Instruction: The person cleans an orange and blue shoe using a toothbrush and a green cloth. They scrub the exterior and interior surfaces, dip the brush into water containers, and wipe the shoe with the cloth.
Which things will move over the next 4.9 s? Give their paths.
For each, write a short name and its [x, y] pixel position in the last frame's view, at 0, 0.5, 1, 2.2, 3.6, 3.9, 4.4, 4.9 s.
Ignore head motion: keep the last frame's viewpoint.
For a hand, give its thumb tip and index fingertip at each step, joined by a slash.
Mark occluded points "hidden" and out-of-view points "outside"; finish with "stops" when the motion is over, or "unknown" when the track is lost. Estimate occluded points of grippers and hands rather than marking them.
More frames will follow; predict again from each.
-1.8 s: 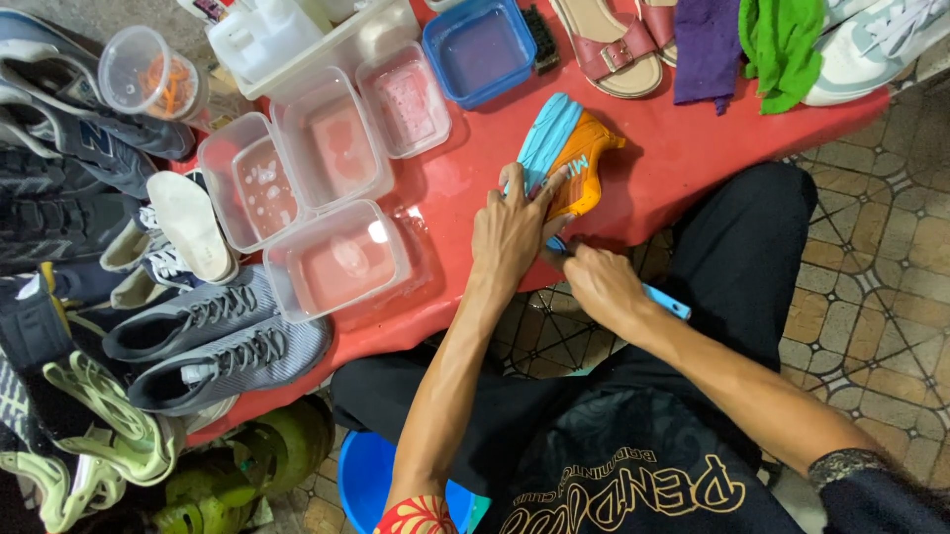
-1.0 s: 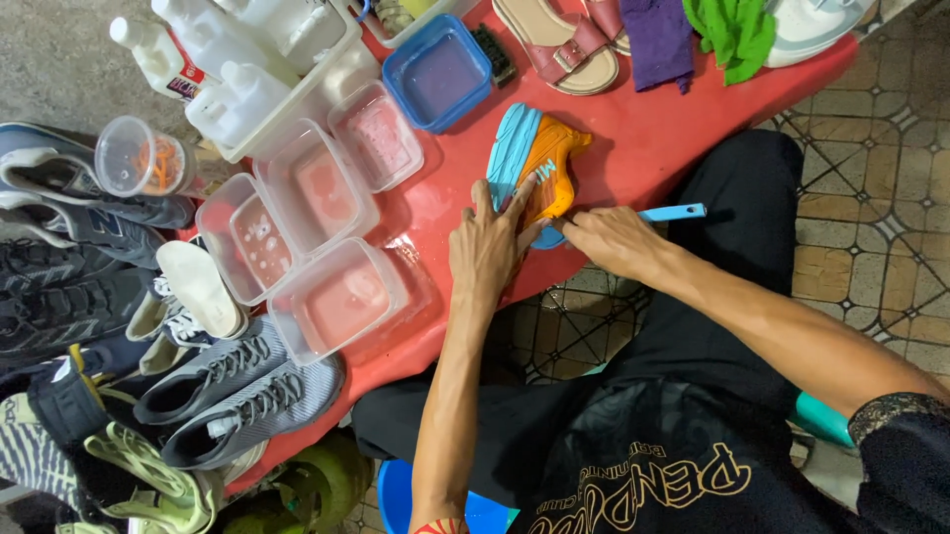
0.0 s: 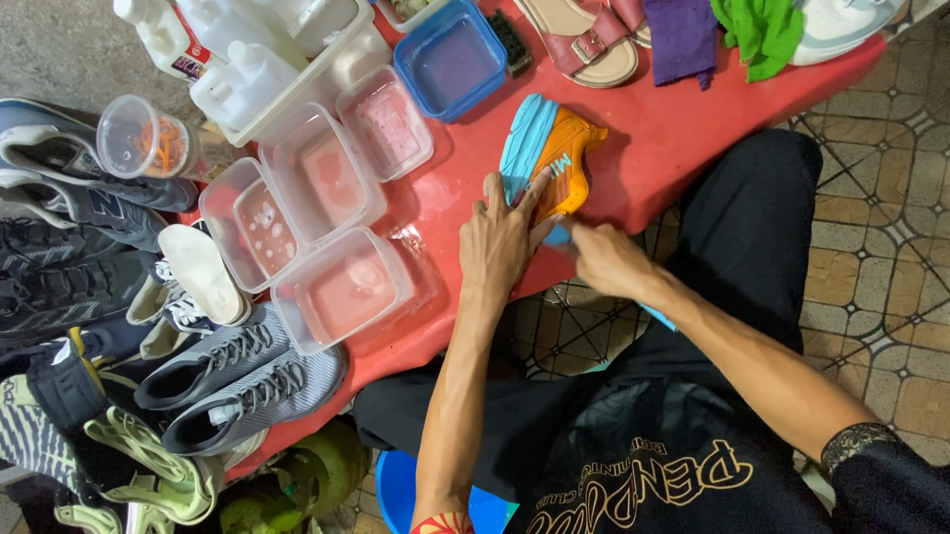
light blue toothbrush: [612, 276] [606, 280] [598, 293] [610, 283] [618, 270] [604, 297] [618, 278] [622, 267]
left hand: [559, 219]/[548, 168] [560, 216]/[546, 167] [561, 213]/[543, 167] [562, 218]/[547, 170] [566, 202]/[546, 162] [564, 201]/[544, 157] [564, 206]/[545, 161] [567, 211]/[543, 165]
right hand: [585, 250]/[565, 240] [580, 258]/[571, 243] [573, 281]/[568, 277] [588, 267]/[587, 262] [600, 247]/[599, 244] [554, 272]/[536, 234] [603, 262]/[601, 253] [594, 238]/[600, 241]

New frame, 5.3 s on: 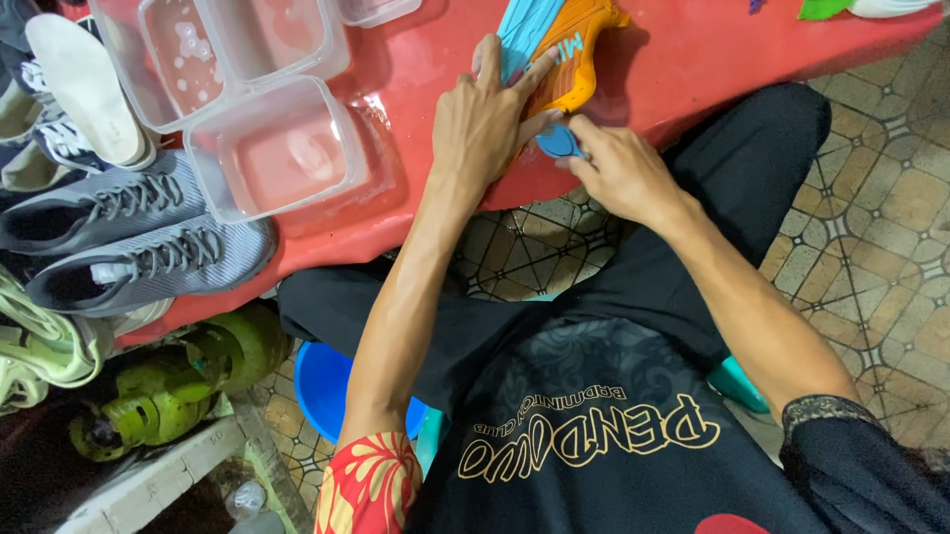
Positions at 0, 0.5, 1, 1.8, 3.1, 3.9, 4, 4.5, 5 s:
orange and blue shoe: [549, 62] [551, 57] [547, 53] [546, 49] [493, 66] [501, 124] [497, 123] [491, 131] [494, 124]
light blue toothbrush: [586, 160] [626, 134] [616, 149] [653, 132] [652, 105] [603, 186] [596, 185] [574, 197] [607, 151]
left hand: [561, 113]/[551, 45] [563, 110]/[553, 42] [558, 114]/[553, 44] [558, 106]/[546, 37] [473, 104]/[482, 58] [452, 112]/[449, 141] [442, 111]/[452, 118] [459, 104]/[459, 52] [485, 85]/[470, 49]
right hand: [561, 161]/[568, 141] [569, 161]/[557, 139] [556, 164]/[550, 173] [579, 135]/[573, 132] [599, 64]/[613, 55] [569, 142]/[581, 131] [564, 143]/[576, 138] [535, 158]/[553, 162] [564, 109]/[595, 109]

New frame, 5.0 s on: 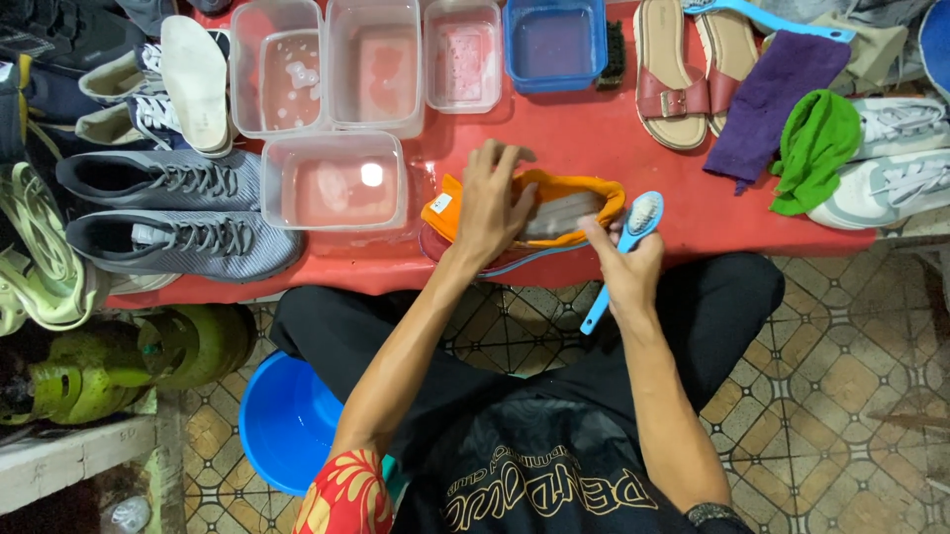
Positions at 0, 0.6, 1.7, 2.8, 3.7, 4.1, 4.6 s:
light blue toothbrush: [619, 264] [664, 146] [590, 180] stops
green cloth: [815, 148] [815, 148] [815, 148] [607, 215] [530, 222] [523, 231] [556, 242]
left hand: [532, 187]/[530, 159] [472, 227]/[468, 220] [463, 283]/[462, 275] [509, 257]/[481, 218] [501, 263]/[457, 210] [495, 270]/[457, 208] [503, 260]/[465, 194]
right hand: [587, 222]/[609, 230] [649, 128]/[672, 91] unknown

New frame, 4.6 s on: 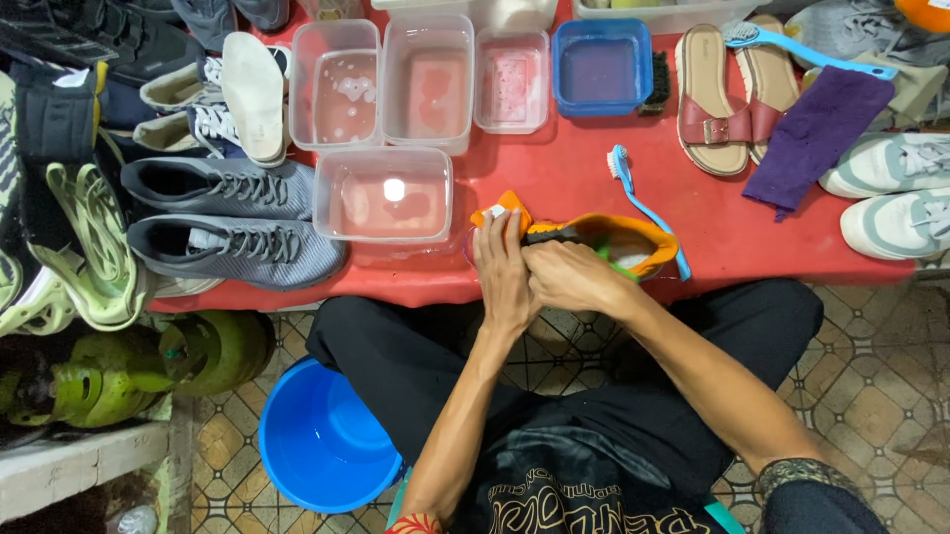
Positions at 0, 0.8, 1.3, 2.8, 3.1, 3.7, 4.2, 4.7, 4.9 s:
orange and blue shoe: [576, 237] [570, 243] [572, 255] [582, 250] [579, 255] [579, 251] [569, 247] [556, 248] [557, 251]
green cloth: [612, 263] [570, 251] [604, 268] [755, 197] [858, 177] [878, 174] stops
left hand: [551, 278]/[520, 212] [571, 277]/[523, 211] [558, 280]/[524, 211] [514, 235]/[448, 204] [496, 227]/[494, 208] [484, 219]/[490, 202] [514, 137]/[524, 122] [549, 160]/[545, 140] [566, 170]/[566, 168]
right hand: [532, 282]/[539, 284] [569, 244]/[595, 271] [611, 297]/[617, 300] [740, 211]/[778, 175] [893, 167]/[906, 156] [655, 226]/[652, 195] [610, 310]/[619, 268] [590, 290]/[596, 272] [607, 266]/[600, 269]

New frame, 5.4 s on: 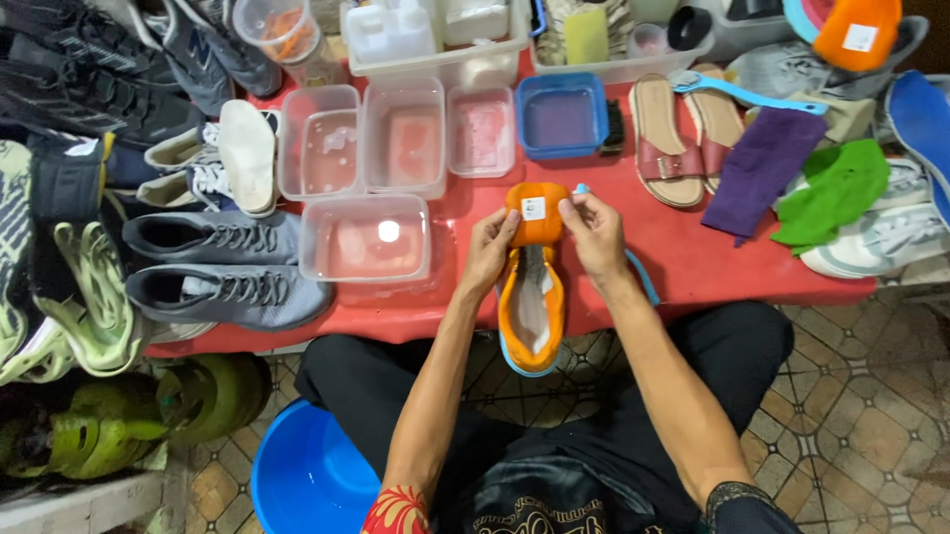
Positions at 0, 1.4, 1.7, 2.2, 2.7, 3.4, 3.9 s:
orange and blue shoe: [531, 285] [544, 296] [544, 298] [545, 292] [534, 283] [517, 266] [515, 266]
light blue toothbrush: [629, 258] [338, 141] [337, 140] [331, 154] [349, 149] [605, 134] [579, 128]
left hand: [521, 206]/[535, 209] [525, 237]/[528, 234] [530, 237]/[540, 223] [527, 237]/[537, 226] [513, 228]/[521, 215] [502, 202]/[506, 184] [499, 198]/[514, 178]
right hand: [559, 201]/[560, 202] [344, 151]/[337, 155] [336, 156]/[342, 159] [331, 163]/[338, 169] [356, 162]/[340, 152] [583, 138]/[575, 129] [569, 136]/[564, 102]

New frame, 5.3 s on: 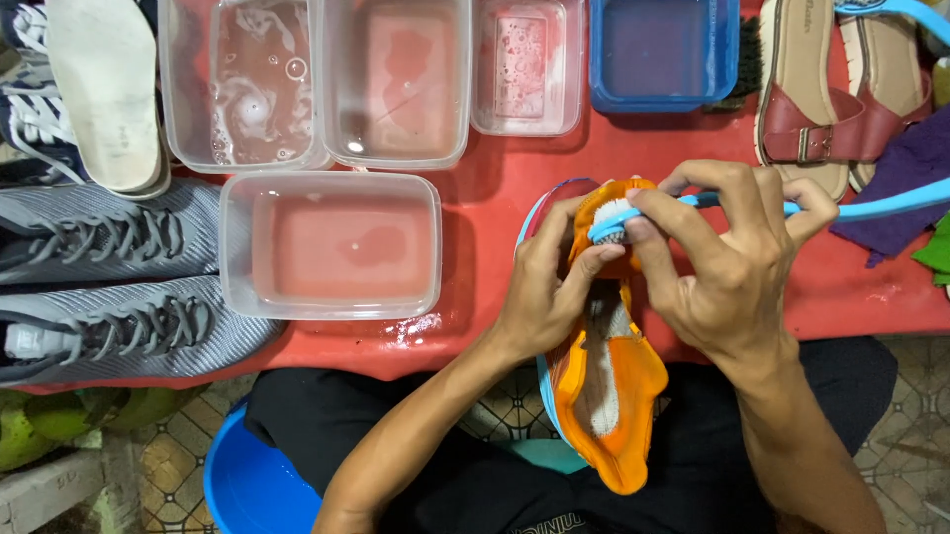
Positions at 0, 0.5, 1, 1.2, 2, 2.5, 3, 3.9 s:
light blue toothbrush: [772, 205] [761, 210] [750, 207] [757, 198] [746, 189] [737, 179] [727, 186] [738, 176]
left hand: [613, 246]/[608, 206] [616, 255]/[620, 195] [626, 256]/[628, 205] [623, 234]/[624, 218] [600, 238]/[616, 210] [599, 233]/[615, 212] [596, 235]/[612, 213] [598, 235]/[612, 224]
right hand: [629, 217]/[634, 198] [620, 256]/[668, 205] [599, 277]/[639, 219] [625, 221]/[659, 188] [599, 239]/[630, 206] [607, 226]/[632, 198] [599, 236]/[626, 205] [592, 223]/[618, 196]

